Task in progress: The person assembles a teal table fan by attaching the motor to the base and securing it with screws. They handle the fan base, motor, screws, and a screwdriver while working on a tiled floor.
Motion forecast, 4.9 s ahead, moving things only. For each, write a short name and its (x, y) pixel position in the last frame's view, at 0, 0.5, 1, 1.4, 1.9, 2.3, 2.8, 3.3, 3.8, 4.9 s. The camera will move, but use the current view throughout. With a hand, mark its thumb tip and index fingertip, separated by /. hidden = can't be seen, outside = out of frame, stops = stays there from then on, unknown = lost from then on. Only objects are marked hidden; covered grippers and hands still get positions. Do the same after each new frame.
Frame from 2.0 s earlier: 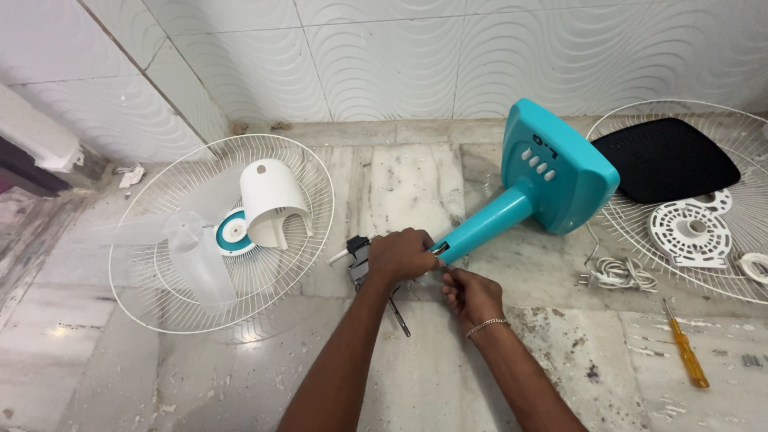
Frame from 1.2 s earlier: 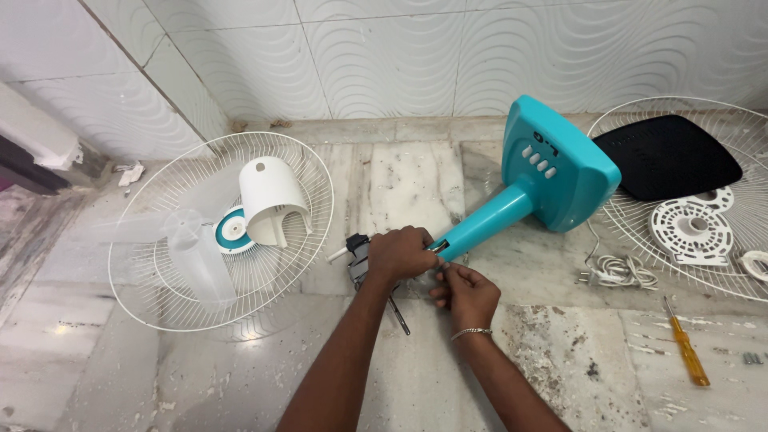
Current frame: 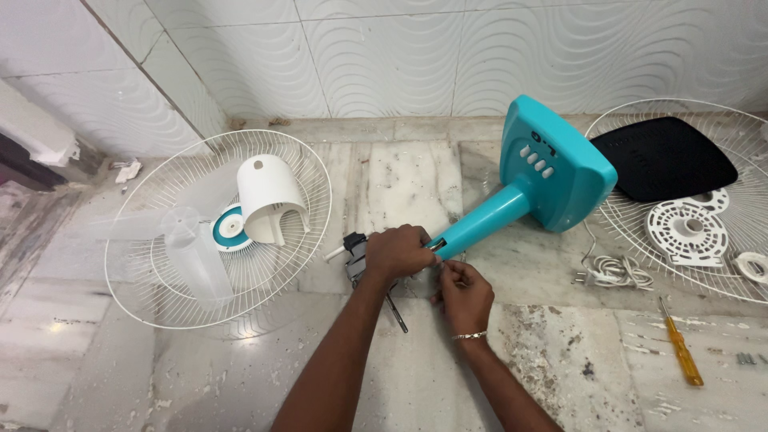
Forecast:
left hand: (435, 264)/(427, 254) (437, 265)/(427, 251) (439, 264)/(427, 255) (433, 263)/(428, 253) (436, 263)/(428, 253) (431, 264)/(427, 255) (437, 266)/(427, 254) (437, 265)/(428, 254) (434, 264)/(427, 254) (435, 284)/(430, 257)
right hand: (444, 267)/(443, 267) (443, 269)/(445, 263) (446, 265)/(441, 268) (446, 265)/(440, 270) (449, 262)/(447, 265) (444, 266)/(444, 265) (442, 268)/(445, 264) (445, 265)/(439, 267) (447, 266)/(443, 269) (552, 255)/(548, 285)

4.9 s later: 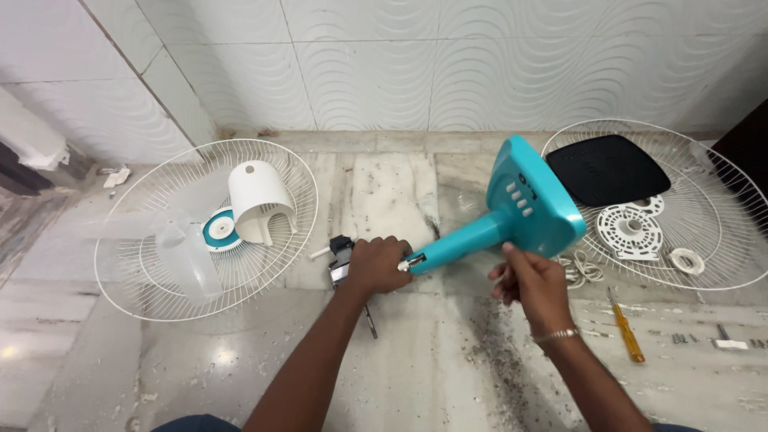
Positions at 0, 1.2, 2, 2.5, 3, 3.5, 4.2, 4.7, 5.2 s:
left hand: (412, 280)/(407, 257) (398, 279)/(389, 247) (410, 288)/(400, 258) (407, 274)/(402, 251) (421, 264)/(404, 233) (446, 258)/(434, 233) (428, 247)/(416, 227) stops
right hand: (512, 249)/(509, 276) (527, 292)/(530, 289) (564, 293)/(568, 289) (595, 283)/(599, 282) (607, 282)/(609, 283) (725, 322)/(729, 323) (718, 337)/(724, 332) (741, 349)/(742, 339) (705, 338)/(729, 337)

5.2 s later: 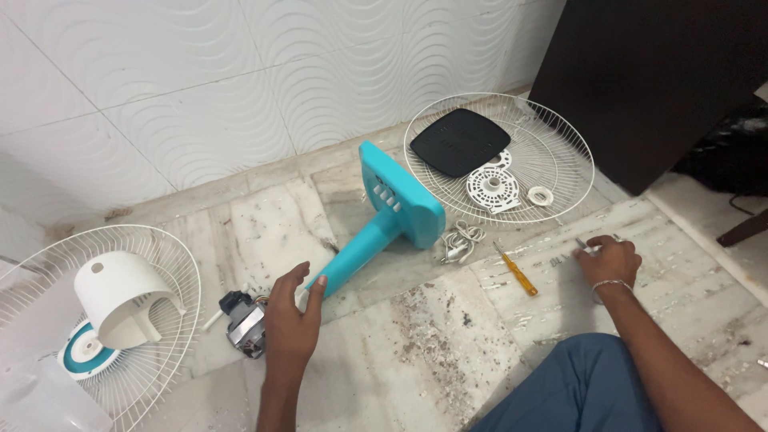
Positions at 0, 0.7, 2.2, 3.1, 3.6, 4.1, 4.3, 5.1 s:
teal fan base with stand: (385, 215) (385, 215) (385, 215) (385, 221) (389, 227) (388, 233) (395, 235) (403, 239)
metal fan motor: (248, 325) (248, 325) (238, 333) (240, 335) (239, 337) (240, 337) (236, 336) (231, 335)
screw with white wing knob: (588, 248) (571, 225) (383, 269) hidden hidden (455, 276) (458, 279) (465, 315)
left hand: (321, 278)/(305, 264) (290, 296)/(269, 275) (312, 311)/(304, 293) (314, 308)/(302, 288) (310, 300)/(295, 280) (312, 304)/(289, 278) (307, 308)/(282, 270) (309, 319)/(286, 281)
right hand: (577, 253)/(591, 246) (564, 229)/(581, 212) (404, 268)/(409, 247) (441, 245)/(444, 223) (455, 249)/(459, 232) (452, 276)/(452, 258) (460, 281)/(461, 271) (473, 332)/(477, 318)

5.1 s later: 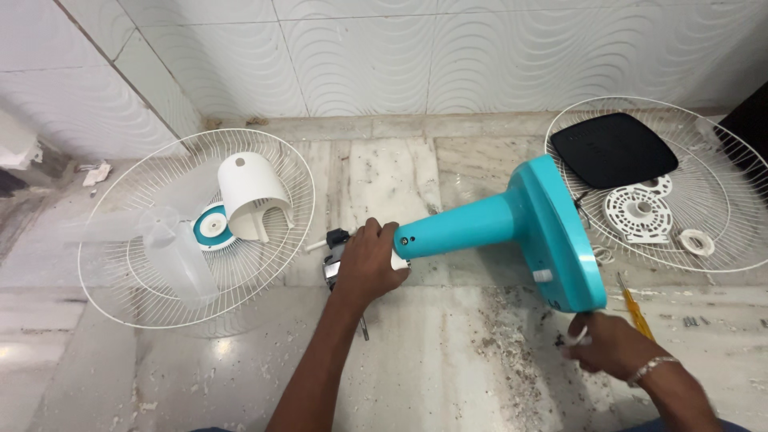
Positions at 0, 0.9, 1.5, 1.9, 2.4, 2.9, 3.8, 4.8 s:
screw with white wing knob: (581, 335) (547, 315) (488, 255) (434, 238) (418, 242) (414, 244) (411, 240) (408, 241)
right hand: (567, 354)/(574, 341) (526, 324)/(533, 302) (473, 272)/(488, 239) (427, 255)/(435, 223) (417, 260)/(413, 227) (415, 262)/(409, 232) (403, 253)/(434, 261) (415, 259)/(435, 261)

